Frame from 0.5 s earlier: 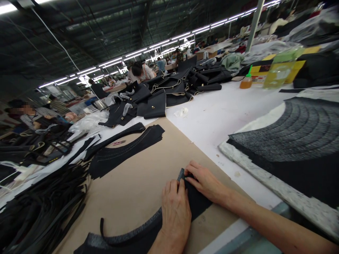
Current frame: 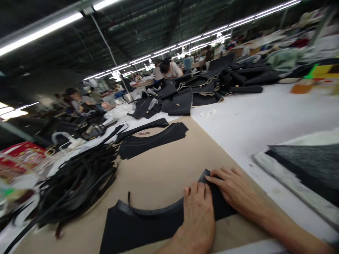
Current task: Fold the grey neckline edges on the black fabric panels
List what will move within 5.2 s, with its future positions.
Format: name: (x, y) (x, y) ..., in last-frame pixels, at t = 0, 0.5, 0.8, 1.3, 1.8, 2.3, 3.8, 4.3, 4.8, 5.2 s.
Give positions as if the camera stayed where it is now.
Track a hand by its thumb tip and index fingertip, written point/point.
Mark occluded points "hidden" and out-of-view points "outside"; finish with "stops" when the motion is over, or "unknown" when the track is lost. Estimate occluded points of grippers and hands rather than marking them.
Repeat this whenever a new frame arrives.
black fabric panel with grey curved neckline: (171, 223) (160, 224) (152, 233) (152, 231) (154, 228) (154, 227) (161, 225) (160, 226) (164, 226) (163, 225)
thin black fabric strip: (167, 212) (156, 215) (148, 217) (147, 217) (150, 213) (150, 213) (157, 215) (156, 216) (160, 215) (160, 215)
left hand: (204, 197)/(208, 187) (120, 217)/(130, 211) (121, 219)/(126, 215) (120, 219)/(115, 219) (121, 213)/(117, 216) (121, 213)/(118, 216) (112, 216)/(114, 216) (112, 217)/(110, 220) (116, 212)/(114, 214) (116, 212)/(114, 211)

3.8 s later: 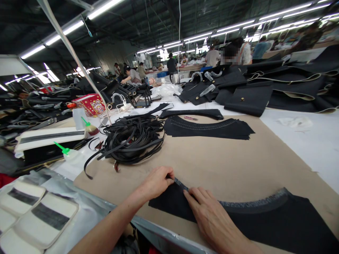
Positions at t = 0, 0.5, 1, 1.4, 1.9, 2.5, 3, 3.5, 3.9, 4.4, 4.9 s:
black fabric panel with grey curved neckline: (233, 222) (232, 222) (235, 224) (233, 222) (233, 221) (232, 221) (230, 220) (228, 222) (223, 218) (215, 216) (210, 214)
thin black fabric strip: (225, 208) (226, 208) (229, 210) (228, 210) (227, 210) (226, 210) (225, 209) (223, 211) (220, 209) (215, 209) (212, 207)
left hand: (172, 181)/(173, 182) (173, 182)/(172, 183) (173, 179)/(172, 180) (171, 179)/(170, 177) (170, 177)/(169, 176) (168, 175)/(168, 174) (165, 176)/(169, 178) (162, 176)/(169, 174) (165, 177)/(170, 175) (165, 174)/(169, 178) (160, 176)/(169, 177)
right hand: (198, 207)/(184, 195) (197, 207)/(185, 195) (199, 208)/(188, 193) (199, 209)/(187, 193) (199, 210)/(187, 193) (199, 210)/(187, 193) (198, 210)/(186, 194) (188, 195)/(181, 180) (177, 185)/(175, 181) (179, 186)/(170, 184) (180, 192)/(171, 183)

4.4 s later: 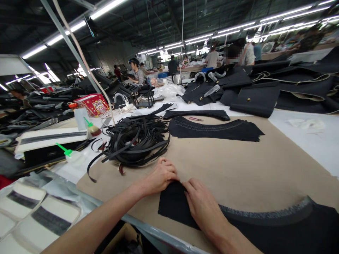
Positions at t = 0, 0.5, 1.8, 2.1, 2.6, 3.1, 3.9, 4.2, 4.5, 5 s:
black fabric panel with grey curved neckline: (236, 227) (229, 225) (218, 221) (241, 226) (263, 238) (265, 235) (235, 233) (237, 234) (239, 238) (240, 247)
left hand: (176, 179)/(180, 183) (171, 181)/(180, 182) (162, 192)/(175, 182) (165, 189)/(175, 186) (188, 195)/(197, 198) (189, 195)/(202, 199) (191, 204)/(206, 203) (199, 208)/(216, 205) (209, 219)/(222, 211) (195, 224)/(212, 220)
right hand: (191, 192)/(181, 189) (192, 198)/(181, 188) (179, 188)/(168, 174) (190, 199)/(179, 177) (207, 205)/(201, 203) (208, 203)/(201, 203) (222, 212)/(217, 217) (227, 214)/(222, 218) (228, 215)/(226, 222) (232, 225)/(233, 233)

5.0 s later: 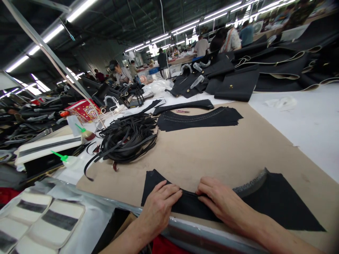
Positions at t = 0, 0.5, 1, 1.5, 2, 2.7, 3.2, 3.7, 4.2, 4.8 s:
black fabric panel with grey curved neckline: (204, 210) (204, 212) (210, 213) (209, 215) (213, 215) (212, 215) (216, 218) (221, 221) (226, 221) (224, 227)
left hand: (171, 199)/(184, 194) (182, 197)/(191, 194) (178, 207)/(192, 198) (195, 203)/(203, 198) (197, 202)/(208, 205) (192, 204)/(198, 196) (203, 203)/(215, 203) (208, 212)/(218, 204) (215, 209)/(226, 202) (220, 223)/(227, 213)
right hand: (200, 196)/(200, 201) (196, 198)/(195, 201) (203, 200)/(205, 205) (207, 203)/(207, 201) (216, 204)/(214, 206) (213, 205)/(213, 205) (219, 208)/(219, 205) (231, 208)/(232, 214) (236, 209)/(235, 215) (237, 217)/(238, 219)

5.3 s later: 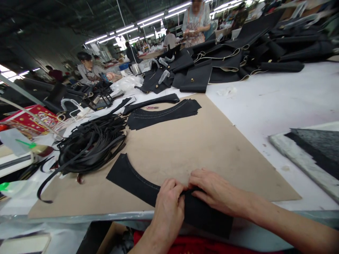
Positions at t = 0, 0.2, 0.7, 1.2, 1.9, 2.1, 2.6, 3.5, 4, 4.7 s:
black fabric panel with grey curved neckline: (186, 206) (188, 207) (161, 198) (168, 200) (171, 198) stops
left hand: (180, 195)/(190, 192) (184, 195)/(194, 191) (186, 200)/(192, 190) (196, 195)/(206, 191) (203, 200)/(210, 189) (204, 192)/(209, 183) (210, 193)/(220, 188) (210, 201)/(220, 188) (214, 202)/(223, 185) (211, 201)/(225, 185)
right hand: (195, 193)/(193, 194) (197, 192)/(196, 195) (204, 192)/(203, 193) (211, 192)/(208, 190) (216, 187)/(208, 180) (217, 189)/(213, 184) (225, 187)/(221, 190) (234, 188)/(221, 189) (242, 184)/(225, 183) (248, 196)/(223, 186)

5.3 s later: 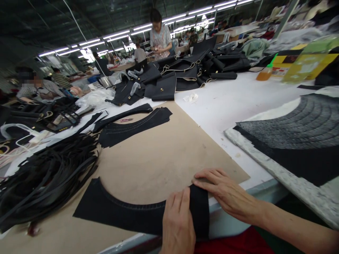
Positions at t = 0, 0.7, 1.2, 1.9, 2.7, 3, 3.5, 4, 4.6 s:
black fabric panel with grey curved neckline: (143, 219) (147, 218) (148, 218) (149, 213) (167, 207) (161, 200) (151, 141) (146, 130) (146, 130)
left hand: (182, 205)/(188, 188) (178, 209)/(183, 192) (176, 214)/(182, 196) (162, 222)/(167, 205) (127, 213)/(133, 197) (86, 198)/(80, 193) (92, 142)/(88, 142) (127, 140)/(129, 134) unknown
right hand: (209, 190)/(191, 185) (208, 199)/(183, 191) (206, 196)/(182, 191) (183, 204)/(168, 196) unknown

